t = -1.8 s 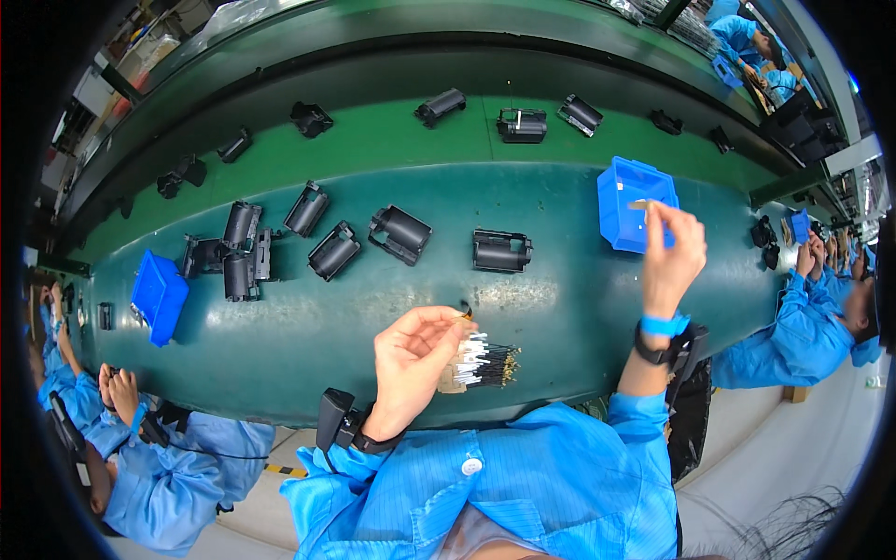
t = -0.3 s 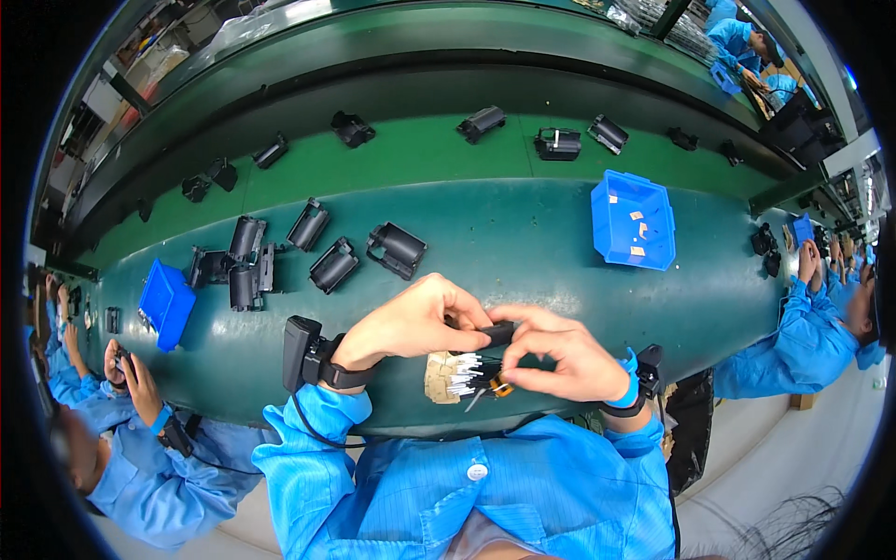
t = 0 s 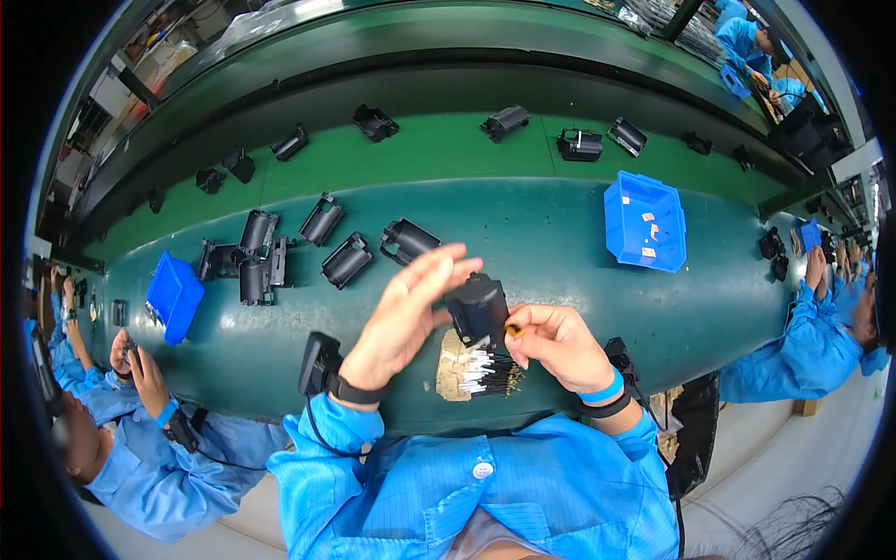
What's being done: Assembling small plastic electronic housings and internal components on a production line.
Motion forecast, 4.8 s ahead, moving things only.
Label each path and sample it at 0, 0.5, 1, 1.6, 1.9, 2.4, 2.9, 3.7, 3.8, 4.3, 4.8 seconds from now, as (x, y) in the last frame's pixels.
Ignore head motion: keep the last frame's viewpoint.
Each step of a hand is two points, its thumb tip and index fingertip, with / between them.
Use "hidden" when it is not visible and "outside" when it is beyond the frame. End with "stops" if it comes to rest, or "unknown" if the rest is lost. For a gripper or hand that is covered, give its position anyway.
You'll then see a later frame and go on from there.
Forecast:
black plastic housing: (477, 308) (445, 310) (443, 314) (446, 314) (446, 313) (447, 315) (446, 316) (451, 322) (455, 325) (459, 328) (461, 328)
orange flex antenna with wire: (512, 332) (470, 331) (461, 332) (461, 332) (461, 332) (462, 334) (462, 338) (462, 344) stops
left hand: (460, 273)/(473, 252) (430, 309)/(446, 293) (458, 354)/(440, 291) (464, 351)/(448, 294) (465, 350)/(449, 296) (466, 348)/(449, 299) (464, 347)/(449, 300) (467, 354)/(455, 307) (470, 356)/(458, 308) (472, 361)/(460, 309) (475, 362)/(462, 308)
right hand: (508, 340)/(500, 336) (485, 336)/(477, 332) (476, 339)/(474, 337) stops

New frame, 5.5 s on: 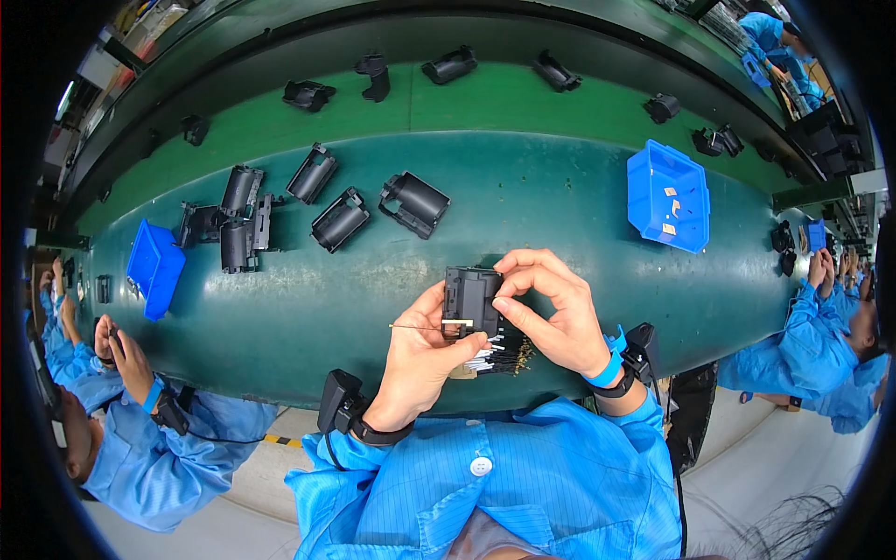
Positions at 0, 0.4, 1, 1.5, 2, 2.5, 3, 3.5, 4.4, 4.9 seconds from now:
black plastic housing: (472, 301) (471, 302) (470, 301) (470, 302) (470, 301) (469, 304) (468, 304) (466, 308) (485, 332) (476, 302)
orange flex antenna with wire: (470, 322) (469, 323) (468, 322) (468, 323) (467, 322) (468, 324) (467, 325) (460, 329) (464, 345) (469, 286)
right hand: (502, 304)/(505, 292) (500, 305)/(505, 296) (500, 304)/(504, 296) (499, 306)/(502, 298) (497, 305)/(503, 297) (497, 304)/(504, 297) (492, 305)/(501, 299) (505, 290)/(515, 277) (490, 334)/(475, 285) (507, 318)/(498, 297)

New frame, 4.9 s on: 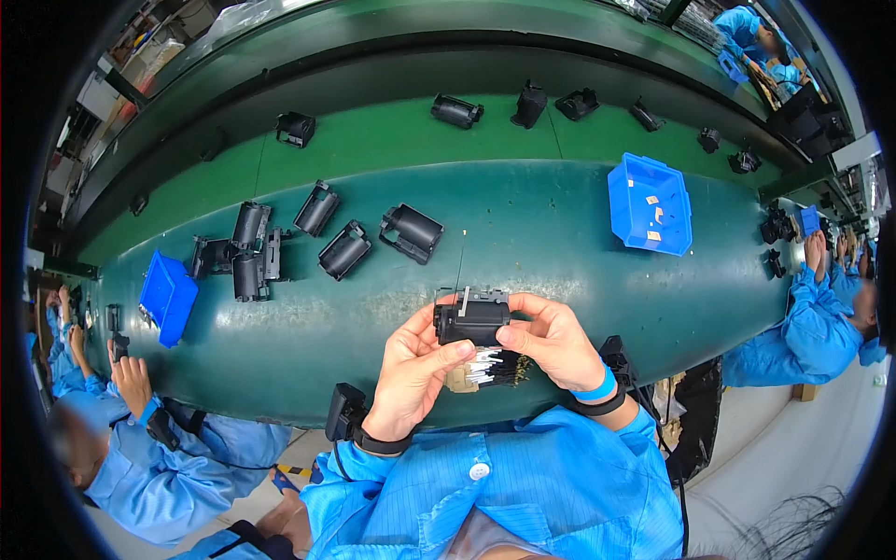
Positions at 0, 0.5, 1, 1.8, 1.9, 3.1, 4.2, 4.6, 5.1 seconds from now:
black plastic housing: (472, 318) (474, 316) (452, 309) (458, 311) (459, 312) (463, 314) (478, 315) (465, 309) (468, 312)
orange flex antenna with wire: (465, 304) (467, 302) (480, 299) (473, 318) (473, 320) (472, 332) (481, 316) (464, 329) (461, 338)
left hand: (468, 344)/(457, 295) (467, 340)/(458, 298) (447, 325)/(450, 301) (459, 337)/(465, 315) (461, 337)/(466, 316) (469, 341)/(474, 324) (461, 340)/(469, 341) (465, 344)/(421, 309) (449, 340)/(438, 326)
right hand: (501, 330)/(493, 312) (497, 334)/(489, 316) (518, 322)/(515, 309) (503, 345)/(492, 333) (503, 342)/(492, 330) (498, 330)/(491, 327) (518, 360)/(513, 317) (479, 350)/(484, 294) (483, 349)/(489, 293)

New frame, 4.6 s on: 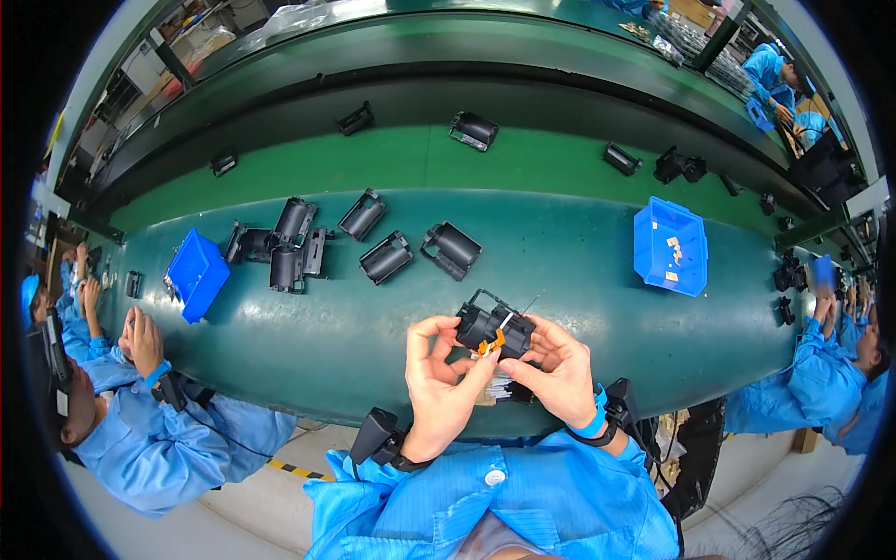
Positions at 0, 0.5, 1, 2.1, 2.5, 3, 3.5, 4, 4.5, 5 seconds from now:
black plastic housing: (494, 325) (497, 328) (505, 342) (500, 356) (510, 357) stops
orange flex antenna with wire: (491, 343) (487, 351) (498, 335) (478, 348) (489, 354) (503, 357) stops
left hand: (490, 357)/(455, 320) (477, 351)/(468, 337) (479, 358)/(470, 325) (477, 364)/(469, 342) (487, 368)/(481, 342) (495, 379)/(484, 352) (491, 379)/(485, 351) (491, 381)/(488, 352) (489, 379)/(486, 347) (487, 372)/(485, 343)
right hand: (503, 364)/(513, 313) (506, 364)/(517, 313) (520, 371)/(520, 316) (519, 383)/(513, 326) (525, 383)/(522, 322) (510, 372)/(520, 317) (511, 369)/(516, 333) (509, 374)/(523, 354) (508, 370)/(522, 355) (517, 372)/(524, 354)

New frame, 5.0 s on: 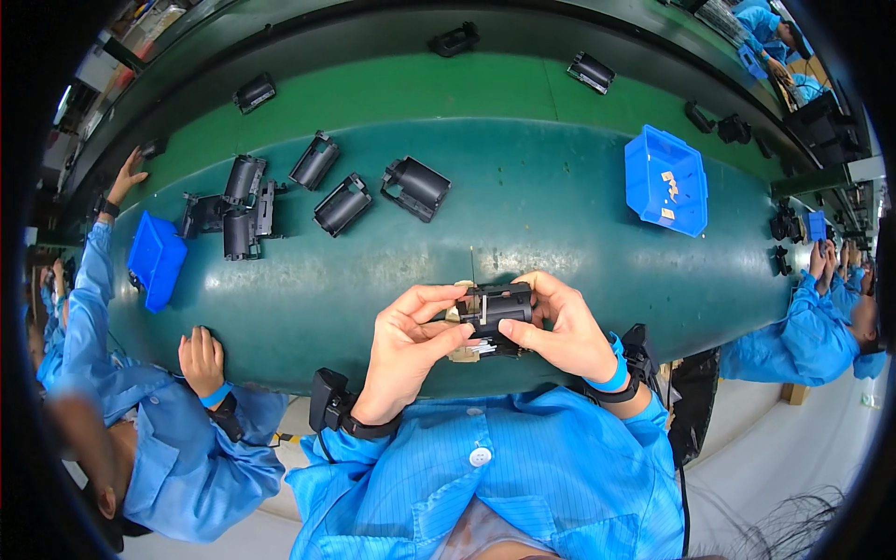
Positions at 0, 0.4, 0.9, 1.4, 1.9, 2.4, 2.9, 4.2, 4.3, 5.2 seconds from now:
orange flex antenna with wire: (480, 309) (477, 307) (474, 300) (473, 295) (473, 290) (468, 286) (471, 289) (470, 293) (467, 297) (461, 305)
left hand: (467, 327)/(462, 292) (460, 312)/(459, 286) (464, 315)/(455, 278) (469, 329)/(451, 273) (469, 326)/(449, 269) (457, 326)/(444, 268) (469, 326)/(448, 267) (459, 325)/(447, 269) (459, 326)/(446, 273) (458, 328)/(445, 286)
right hand: (501, 324)/(508, 303) (498, 319)/(500, 298) (498, 306)/(493, 288) (496, 299)/(489, 285) (499, 291)/(491, 269) (492, 315)/(497, 263) (504, 316)/(499, 260) (512, 312)/(500, 259) (510, 316)/(500, 261) (510, 325)/(498, 270)

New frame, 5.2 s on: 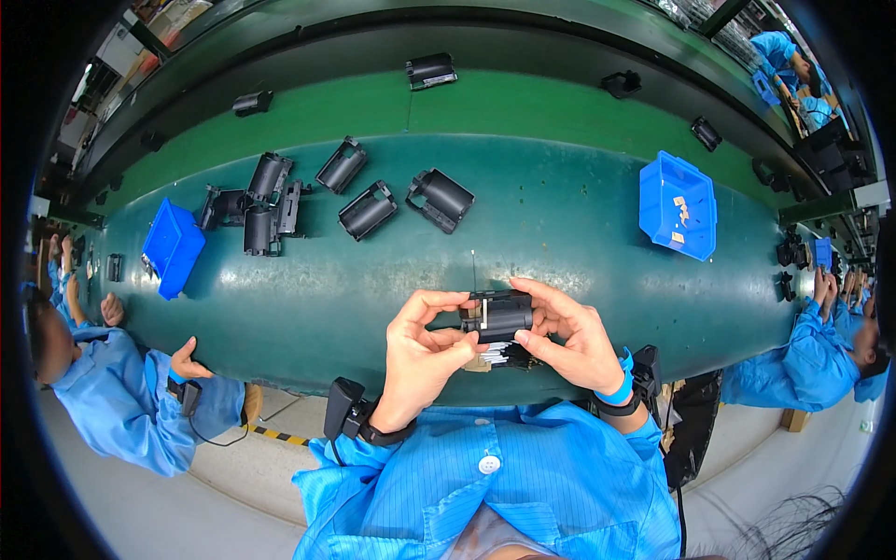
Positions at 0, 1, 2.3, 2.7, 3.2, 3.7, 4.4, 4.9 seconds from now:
black plastic housing: (498, 316) (493, 317) (554, 103) stops
orange flex antenna with wire: (482, 312) (476, 316) (547, 96) stops
bundle of tan-backed antenna wires: (498, 354) (498, 354) (497, 337) (489, 341) (501, 315) (504, 311) (505, 303) (508, 304)
left hand: (473, 337)/(463, 296) (471, 326)/(459, 303) (450, 307)/(451, 296) (471, 365)/(475, 337) (484, 344)/(478, 304) (480, 343)/(473, 310) (472, 308)/(486, 274) (486, 309)/(495, 283)
right hand: (523, 338)/(515, 284) (517, 338)/(510, 283) (508, 317)/(511, 307) (482, 371)/(486, 344) (499, 328)/(504, 320) (504, 325)/(514, 298) (518, 318)/(524, 295) (538, 284)/(544, 278)

